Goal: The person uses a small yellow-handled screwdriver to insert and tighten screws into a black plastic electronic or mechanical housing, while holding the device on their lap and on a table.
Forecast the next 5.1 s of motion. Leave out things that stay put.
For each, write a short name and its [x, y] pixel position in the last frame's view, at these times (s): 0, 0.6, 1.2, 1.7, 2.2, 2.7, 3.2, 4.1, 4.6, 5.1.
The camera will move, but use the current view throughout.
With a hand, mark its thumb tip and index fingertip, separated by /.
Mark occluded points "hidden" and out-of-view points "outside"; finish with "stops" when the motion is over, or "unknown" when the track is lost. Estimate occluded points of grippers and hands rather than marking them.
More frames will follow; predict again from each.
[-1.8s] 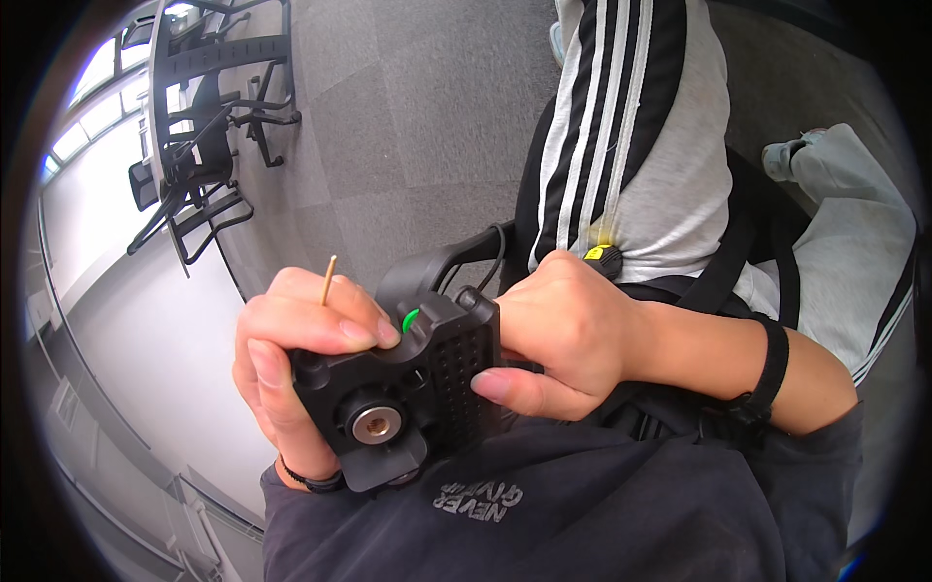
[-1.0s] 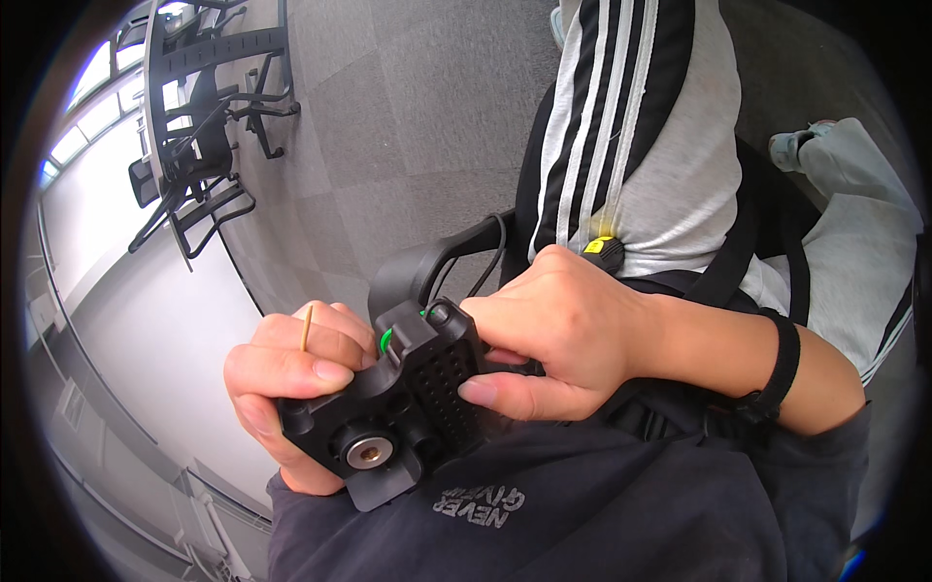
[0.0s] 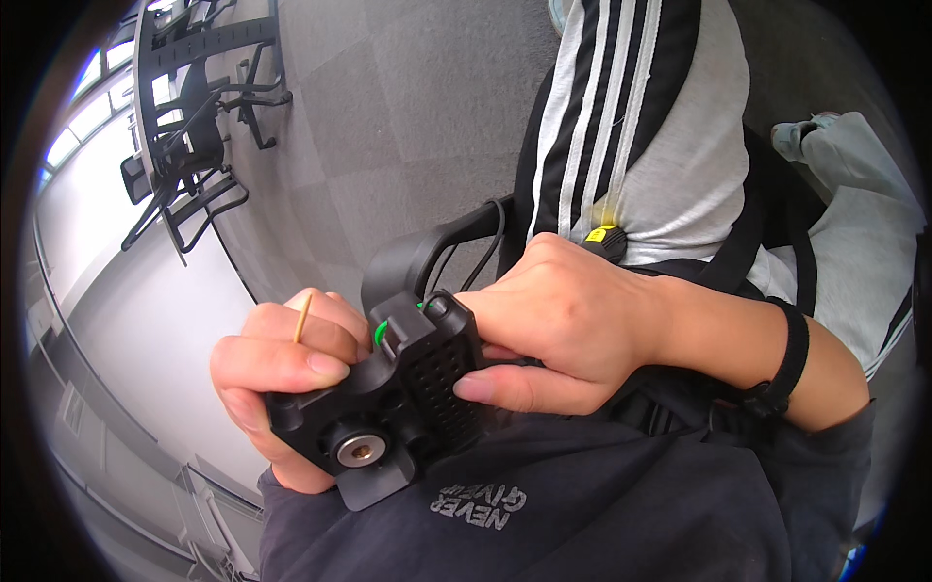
black plastic housing with green seal: [382, 399] [374, 383] [360, 375] [338, 395] [342, 398] [374, 402] [361, 398] [378, 426] [387, 423] [412, 413]
wooden toothpick: [303, 320] [289, 304] [280, 289] [242, 314] [268, 301] [310, 299] [289, 269] [322, 266] [333, 269] [368, 173]
left hand: [219, 411]/[308, 370] [219, 381]/[299, 352] [203, 381]/[283, 335] [184, 406]/[264, 388] [185, 377]/[272, 375] [197, 388]/[304, 359] [182, 342]/[278, 327] [188, 343]/[319, 330] [212, 348]/[334, 319] [329, 211]/[358, 196]
right hand: [470, 393]/[514, 345] [452, 385]/[493, 329] [437, 410]/[450, 318] [426, 430]/[418, 330] [437, 450]/[417, 345] [455, 474]/[411, 357] [453, 437]/[381, 284] [446, 463]/[400, 299] [449, 461]/[394, 318] [463, 467]/[415, 315]

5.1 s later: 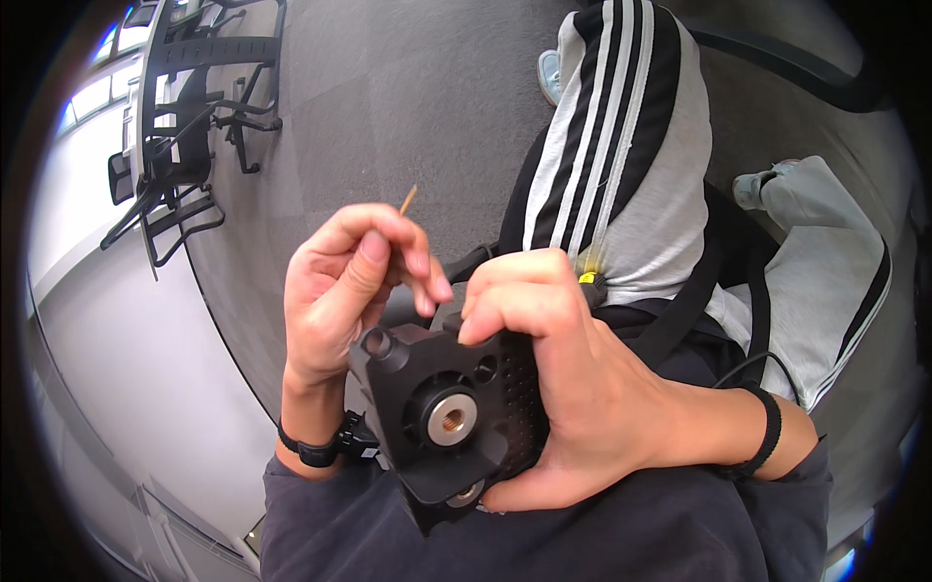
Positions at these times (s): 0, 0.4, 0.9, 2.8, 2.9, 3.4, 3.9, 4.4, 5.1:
wooden toothpick: [408, 202] [442, 312] [454, 313] hidden hidden hidden hidden hidden hidden
left hand: [368, 231]/[394, 222] [427, 314]/[432, 302] [452, 326]/[450, 308] [476, 357]/[460, 324] [473, 362]/[456, 329] [488, 362]/[463, 322] [479, 362]/[468, 328] [477, 375]/[473, 338] [455, 316]/[445, 312]
right hand: [481, 474]/[476, 317] [481, 471]/[477, 311] [484, 473]/[480, 320] [487, 472]/[493, 310] [486, 468]/[494, 304] [483, 473]/[485, 311] unknown

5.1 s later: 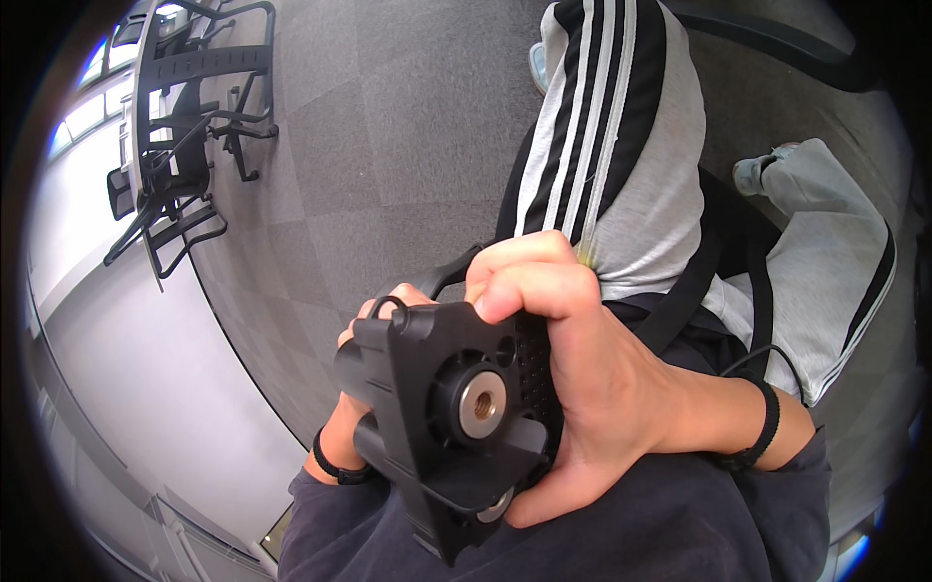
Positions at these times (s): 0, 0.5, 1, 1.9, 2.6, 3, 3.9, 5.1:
black plastic housing with green seal: [446, 416] [434, 410] [421, 405] [405, 344] [387, 345] [392, 345] [379, 324] [343, 309]
wooden toothpick: hidden hidden hidden [284, 257] [255, 246] [249, 247] [261, 218] [346, 171]
small metal screw: hidden hidden hidden hidden [545, 319] [558, 296] [555, 292] [575, 292]
left hand: [447, 320]/[437, 316] [438, 328]/[422, 331] [421, 313]/[404, 312] [294, 281]/[321, 264] [280, 279]/[311, 264] [283, 282]/[314, 258] [286, 276]/[316, 242] [376, 229]/[398, 231]
right hand: [485, 487]/[484, 299] [482, 480]/[465, 303] [469, 463]/[457, 289] [444, 478]/[437, 220] [496, 382]/[505, 247] [512, 354]/[518, 296] [555, 323]/[517, 282] [582, 300]/[552, 281]

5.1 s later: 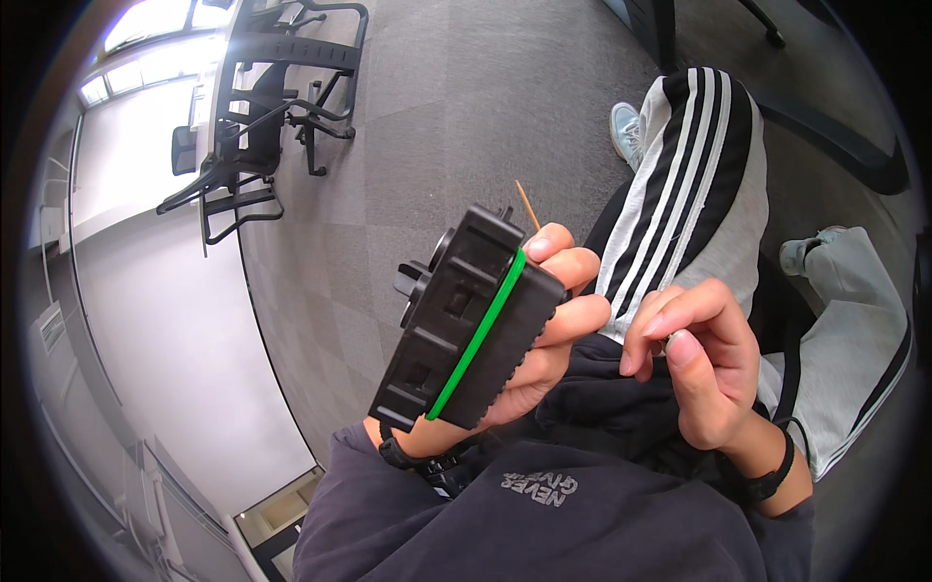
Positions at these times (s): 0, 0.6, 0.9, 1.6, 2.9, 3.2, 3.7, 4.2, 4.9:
black plastic housing with green seal: [463, 320] [469, 343] [613, 371] hidden hidden hidden [875, 466] [762, 517] [823, 560]
wooden toothpick: [527, 205] [493, 173] [697, 38] hidden hidden hidden hidden hidden hidden
left hand: [512, 257]/[527, 263] [479, 238]/[498, 252] [541, 123]/[567, 181] unknown
right hand: [670, 347]/[652, 329] [634, 333]/[622, 324] [656, 485]/[709, 291] unknown

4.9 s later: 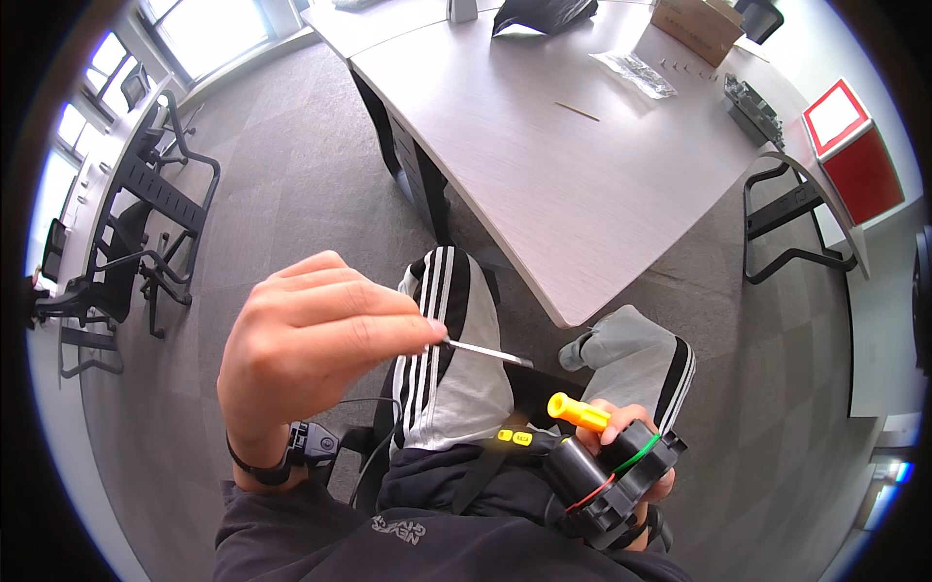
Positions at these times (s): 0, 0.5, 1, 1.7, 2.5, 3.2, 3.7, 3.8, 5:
black plastic housing with green seal: [612, 483] [608, 486] [595, 487] [593, 488] [593, 494] [595, 475] [477, 416] [467, 392] [348, 351]
small yellow-handled screwdriver: [580, 413] [574, 418] [562, 418] [561, 419] [574, 430] [580, 407] [332, 330] [319, 366] [345, 409]
metal screwdriver shaft: [478, 349] [511, 400] [513, 400] [523, 407] [542, 422] [521, 377] [282, 297] [296, 307] hidden
left hand: [418, 349]/[423, 326] [445, 408]/[467, 388] [509, 415]/[504, 373] [497, 415]/[504, 391] [513, 431]/[514, 410] [528, 406]/[512, 334] [259, 264]/[308, 281] [297, 321]/[335, 317] [298, 322]/[362, 341]
right hand: [673, 475]/[599, 437] [667, 479]/[596, 438] [643, 492]/[581, 443] [641, 495]/[584, 442] [596, 486]/[594, 454] [638, 490]/[593, 429] [519, 404]/[483, 365] [510, 381]/[477, 356] [447, 395]/[439, 400]

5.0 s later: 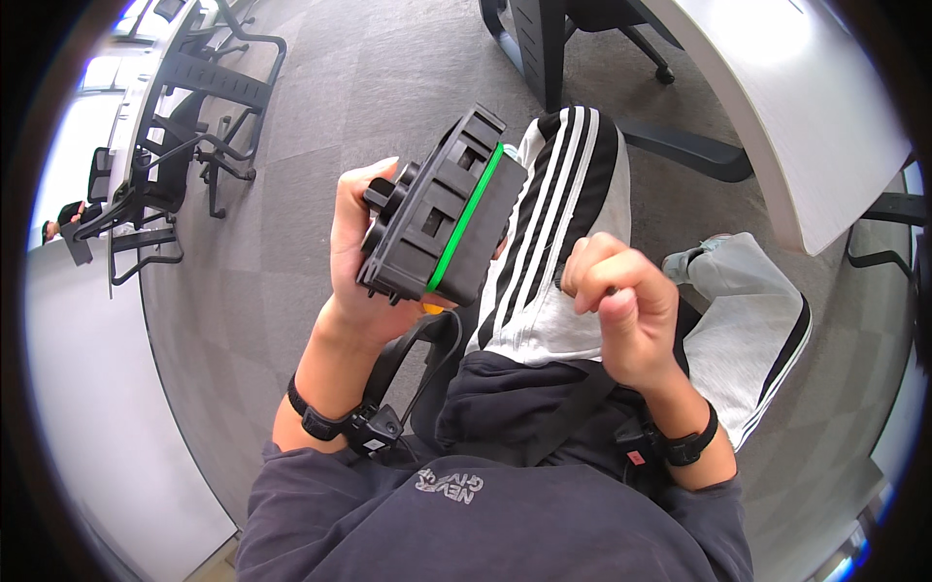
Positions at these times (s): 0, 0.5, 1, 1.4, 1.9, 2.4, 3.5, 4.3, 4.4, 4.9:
black plastic housing with green seal: [444, 211] [440, 226] [426, 229] [432, 235] [492, 270] [492, 284] [494, 374] [455, 369] [464, 384] [472, 378]
small yellow-handled screwdriver: [433, 307] hidden hidden hidden [485, 171] [404, 238] [468, 303] [428, 290] [424, 315] [443, 292]
metal screwdriver shaft: hidden hidden hidden hidden [488, 163] [479, 183] [508, 268] [459, 268] [468, 282] [477, 268]
small metal screw: [610, 291] [605, 246] [606, 246] [610, 256] [651, 274] hidden hidden hidden hidden hidden
left hand: [368, 167]/[470, 197] [357, 163]/[450, 176] [336, 162]/[436, 178] [352, 173]/[436, 177] [443, 222]/[500, 195] [467, 283]/[460, 211] [542, 392]/[445, 317] [489, 395]/[407, 320] [515, 396]/[402, 327] [526, 391]/[404, 321]
right hand: [605, 304]/[580, 306] [592, 258]/[564, 246] [599, 261]/[570, 256] [602, 267]/[574, 269] [660, 279]/[618, 309] [534, 338]/[537, 306] [516, 390]/[529, 380] [482, 425]/[465, 323] [474, 451]/[469, 331] [466, 482]/[517, 300]

